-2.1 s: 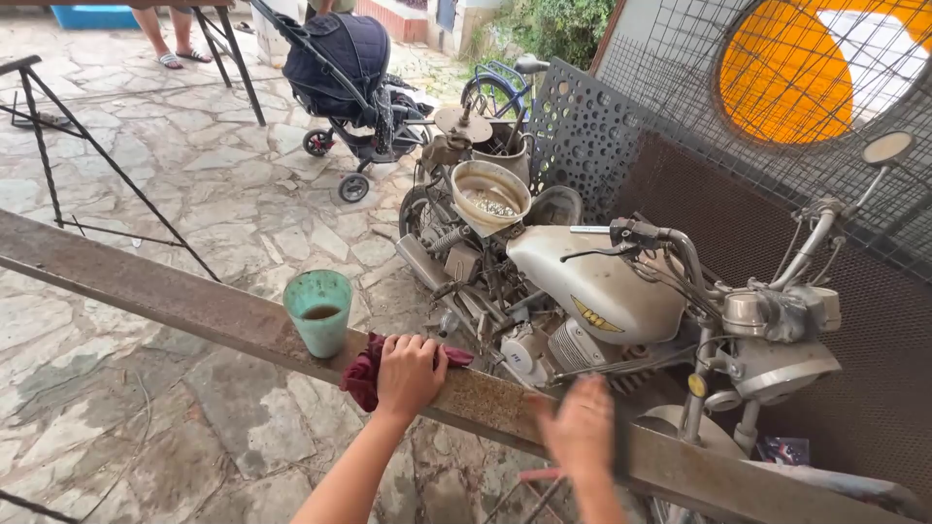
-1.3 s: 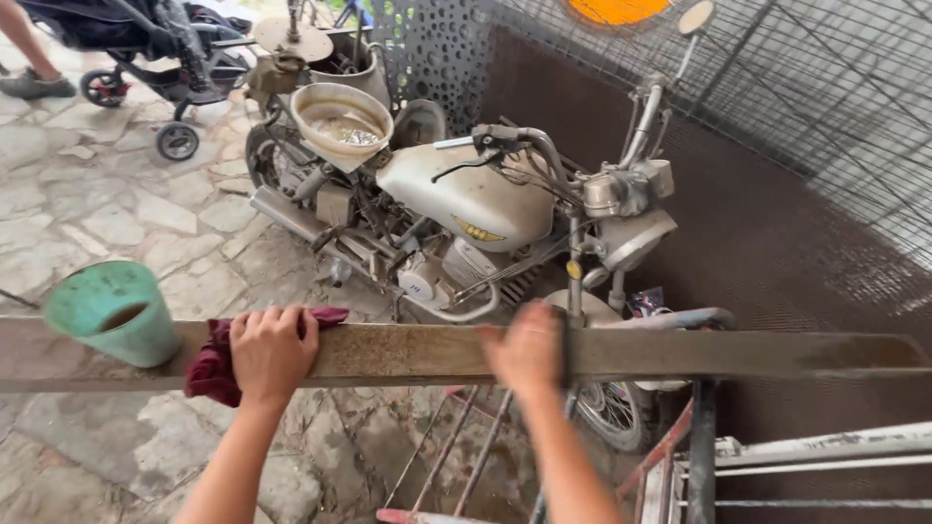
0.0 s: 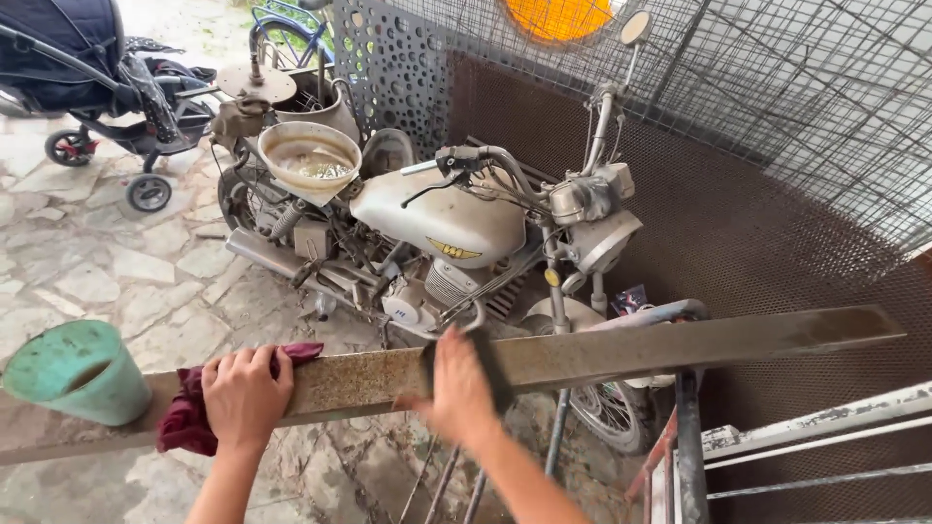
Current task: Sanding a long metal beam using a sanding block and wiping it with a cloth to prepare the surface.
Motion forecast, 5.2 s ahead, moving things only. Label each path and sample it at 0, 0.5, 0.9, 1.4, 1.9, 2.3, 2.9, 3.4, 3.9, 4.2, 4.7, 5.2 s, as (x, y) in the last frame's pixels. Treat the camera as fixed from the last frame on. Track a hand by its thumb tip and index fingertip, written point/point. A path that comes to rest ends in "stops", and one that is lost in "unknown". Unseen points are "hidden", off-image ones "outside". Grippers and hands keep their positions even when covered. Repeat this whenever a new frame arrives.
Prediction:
dark sandpaper sheet: (470, 373) (502, 394) (512, 382) (472, 398) (488, 379) (469, 367) (422, 400) (451, 364) (408, 374) (443, 364) (404, 406) (463, 373)
right hand: (394, 394)/(442, 334) (430, 414)/(475, 351) (439, 393)/(487, 339) (400, 443)/(438, 364) (411, 402)/(465, 334) (391, 389)/(440, 328) (341, 472)/(380, 374) (367, 388)/(423, 325) (332, 409)/(376, 339) (349, 370)/(414, 319) (312, 464)/(372, 375) (382, 394)/(444, 339)

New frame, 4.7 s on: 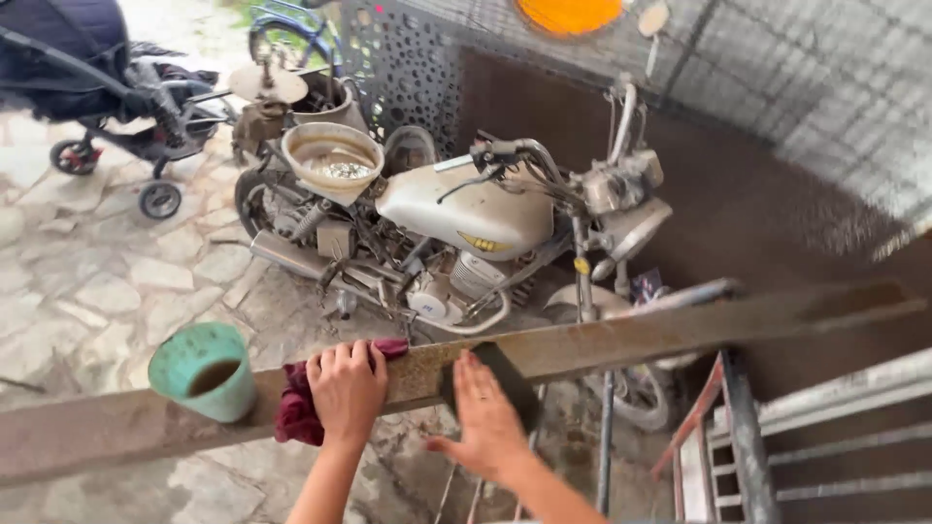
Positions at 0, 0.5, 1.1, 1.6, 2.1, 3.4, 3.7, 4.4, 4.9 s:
dark sandpaper sheet: (491, 387) (545, 353) (506, 349) (522, 355) (507, 347) hidden outside (466, 391) (462, 395)
maroon cloth: (320, 390) (315, 387) (305, 382) (618, 380) (671, 322) (370, 410) (353, 389) (363, 390) (363, 390)
left hand: (372, 347)/(363, 358) (373, 343)/(361, 350) (349, 345)/(335, 333) (612, 358)/(604, 318) (509, 409)/(515, 382) unknown
right hand: (421, 444)/(457, 360) (479, 376)/(522, 323) (475, 371)/(479, 320) (637, 362)/(625, 347) (673, 313)/(681, 295) (359, 422)/(361, 368) (317, 449)/(357, 341) (541, 363)/(546, 318) (469, 394)/(438, 357)

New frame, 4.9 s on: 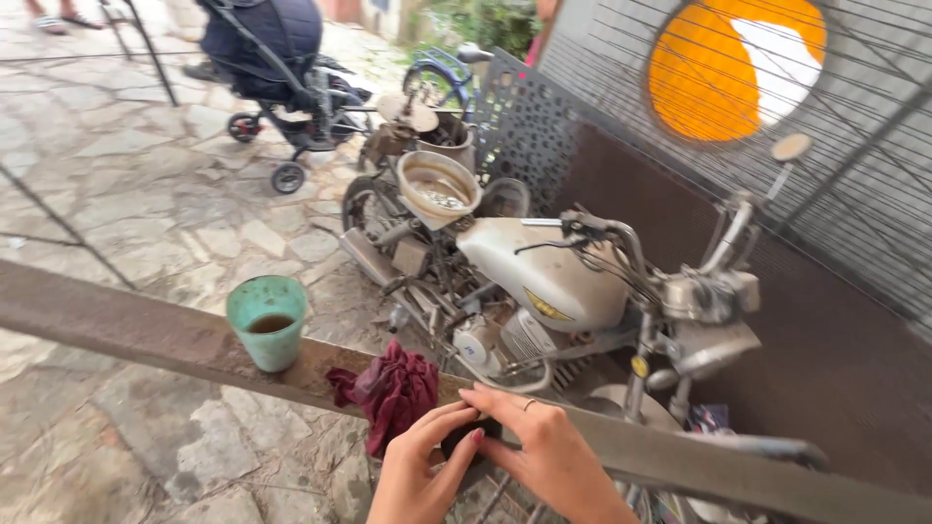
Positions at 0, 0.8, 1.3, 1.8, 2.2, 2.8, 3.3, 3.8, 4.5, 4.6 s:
dark sandpaper sheet: (469, 434) (219, 254) (203, 289) (191, 275) (184, 278) (464, 311) (481, 393) (544, 397) (551, 412) (508, 396)
left hand: (477, 434)/(481, 412) (261, 412)/(190, 358) (288, 371)/(228, 289) (290, 364)/(236, 286) (280, 370)/(208, 289) (253, 392)/(190, 362) (430, 410)/(415, 355) (417, 396)/(409, 357) stops
right hand: (476, 443)/(461, 393) (286, 244)/(288, 221) (264, 314)/(258, 299) (261, 288)/(252, 285) (253, 299)/(246, 284) (539, 324)/(541, 312) (455, 439)/(477, 409) (493, 392)/(549, 370) (506, 416)/(558, 383) (453, 398)/(510, 367)

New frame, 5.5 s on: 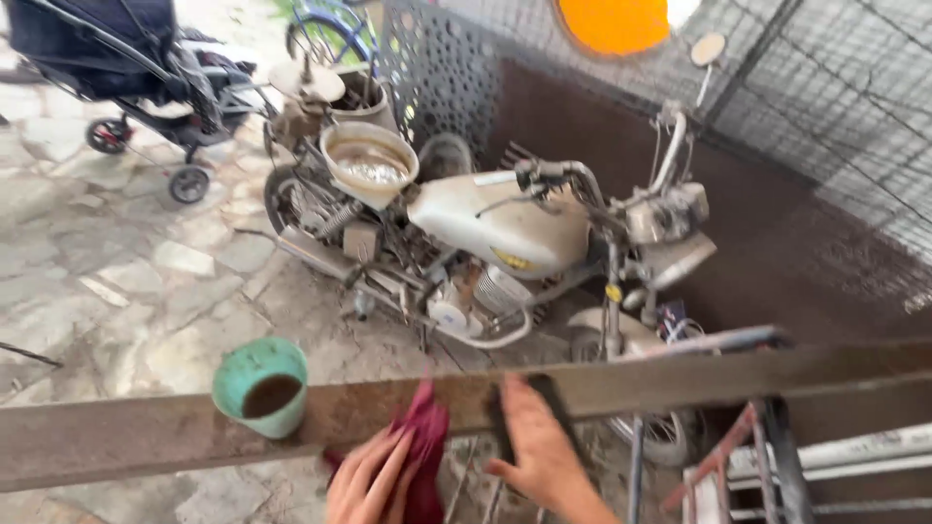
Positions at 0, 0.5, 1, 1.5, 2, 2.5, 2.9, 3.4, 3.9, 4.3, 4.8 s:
dark sandpaper sheet: (530, 418) (537, 400) (491, 417) (464, 423) (458, 430) (538, 417) (515, 420) (537, 404) (514, 389) (549, 381) (481, 410)
maroon cloth: (405, 456) (170, 391) (187, 400) (181, 402) (181, 395) (182, 396) (180, 396) (174, 403) stops
left hand: (412, 454)/(408, 434) (164, 362)/(158, 349) (188, 368)/(182, 361) (186, 369)/(181, 360) (184, 361)/(181, 352) (186, 365)/(182, 359) (183, 367)/(179, 360) (180, 370)/(178, 365) stops
right hand: (487, 469)/(506, 389) (481, 403)/(522, 352) (474, 399)/(524, 351) (412, 428)/(450, 370) (395, 462)/(442, 378) (475, 433)/(529, 376) (449, 442)/(501, 377) (468, 404)/(527, 355) (478, 397)/(493, 344) (496, 381)/(532, 333) (410, 459)/(460, 376)

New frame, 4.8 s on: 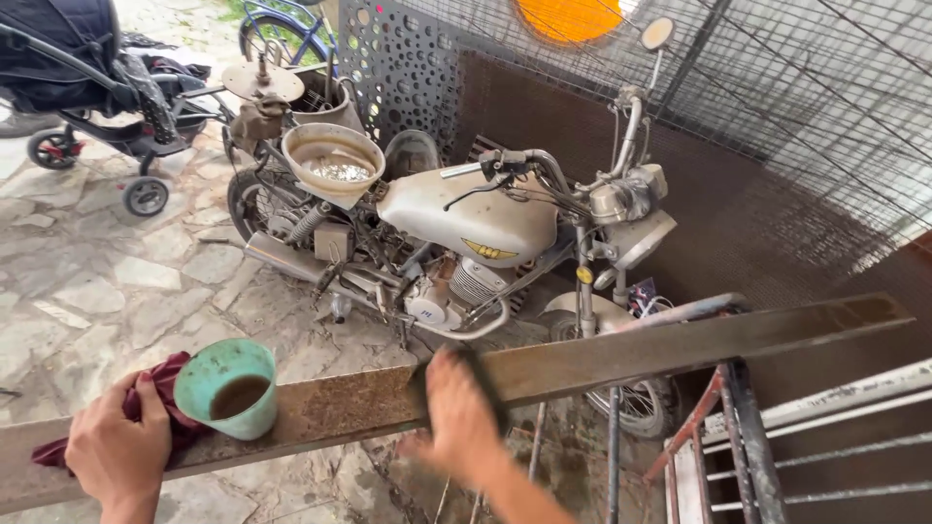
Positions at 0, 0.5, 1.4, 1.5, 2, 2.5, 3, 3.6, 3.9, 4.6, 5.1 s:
dark sandpaper sheet: (457, 394) (475, 413) (538, 390) (520, 382) (444, 406) (430, 410) (434, 417) (557, 404) (465, 420) (468, 383) (458, 412)
right hand: (389, 449)/(434, 363) (405, 468)/(444, 378) (483, 400)/(524, 346) (456, 382)/(510, 334) (387, 437)/(420, 367) (352, 463)/(404, 376) (371, 477)/(408, 385) (521, 403)/(545, 359) (392, 456)/(443, 380) (395, 405)/(447, 345) (397, 470)/(425, 387)

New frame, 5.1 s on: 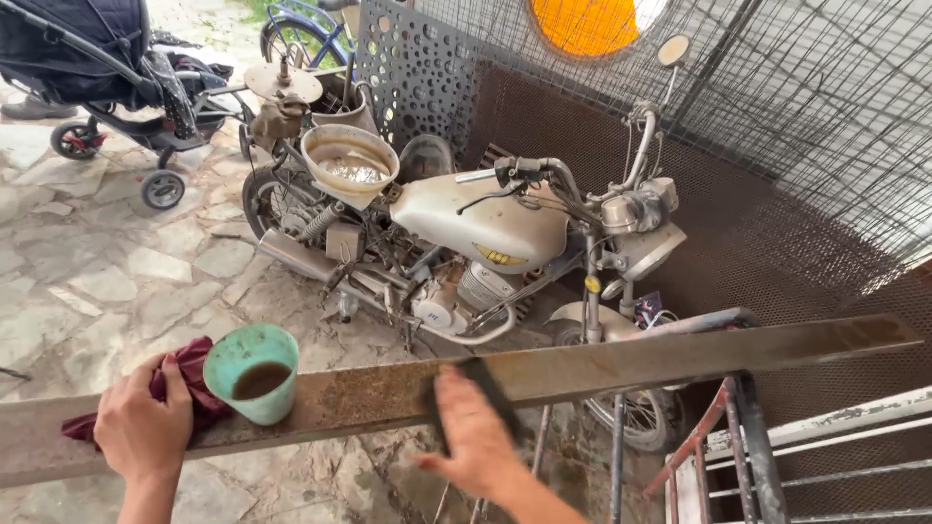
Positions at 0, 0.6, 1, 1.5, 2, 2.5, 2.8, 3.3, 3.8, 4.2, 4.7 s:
dark sandpaper sheet: (470, 406) (458, 395) (490, 382) (430, 392) (498, 380) (460, 403) (477, 383) (518, 407) (495, 367) (503, 377) (580, 363)
maroon cloth: (162, 396) (162, 397) (165, 396) (164, 399) (161, 399) (161, 399) (150, 399) (147, 412) (150, 406) (129, 417) (128, 401)
left hand: (167, 361)/(163, 358) (168, 364)/(164, 361) (167, 364)/(163, 356) (169, 365)/(164, 360) (167, 366)/(163, 361) (167, 365)/(166, 360) (158, 368)/(154, 361) (162, 376)/(169, 366) (161, 370)/(160, 361) (145, 378)/(151, 375) (135, 368)/(139, 367)
right hand: (411, 458)/(438, 382) (400, 453)/(427, 365) (428, 416)/(466, 346) (355, 446)/(402, 360) (431, 398)/(483, 338) (391, 455)/(432, 368) (414, 422)/(454, 341) (460, 448)/(491, 380) (439, 392)/(468, 336) (436, 411)/(465, 348) (524, 369)/(553, 333)

